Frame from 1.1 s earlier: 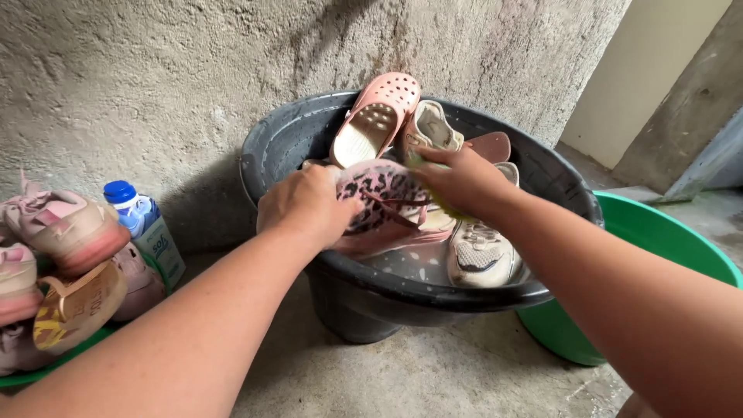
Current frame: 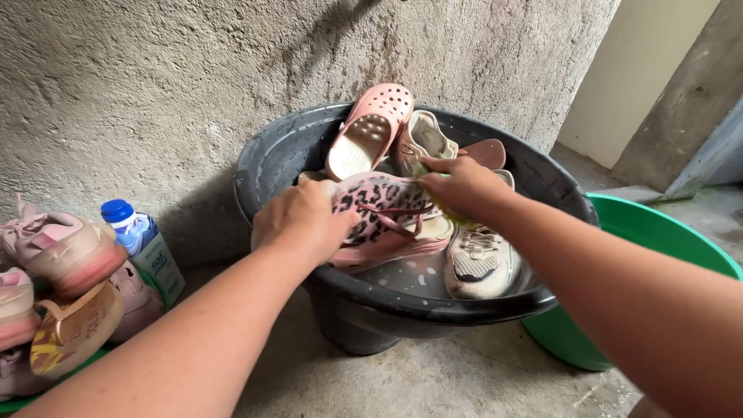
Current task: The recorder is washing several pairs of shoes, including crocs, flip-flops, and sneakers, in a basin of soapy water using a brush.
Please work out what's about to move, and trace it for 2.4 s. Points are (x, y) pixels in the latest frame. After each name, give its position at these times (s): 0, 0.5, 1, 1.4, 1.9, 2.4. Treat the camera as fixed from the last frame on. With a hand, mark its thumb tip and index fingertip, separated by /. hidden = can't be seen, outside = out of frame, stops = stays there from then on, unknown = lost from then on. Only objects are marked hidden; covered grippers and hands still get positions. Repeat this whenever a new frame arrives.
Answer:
pink leopard-print flip-flop: (376, 206) (375, 204) (368, 203) (380, 203) (367, 209) (361, 221)
yellow-green scrub brush: (439, 195) (435, 191) (403, 181) (468, 192) (393, 181) (364, 161)
left hand: (354, 216)/(330, 202) (347, 214)/(337, 200) (351, 219)/(341, 205) (355, 219)/(339, 205) (340, 215)/(332, 200) (338, 211)/(332, 208)
right hand: (409, 182)/(405, 172) (422, 183)/(410, 169) (384, 178)/(384, 158) (440, 165)/(439, 169) (364, 182)/(363, 165) (352, 190)/(344, 161)

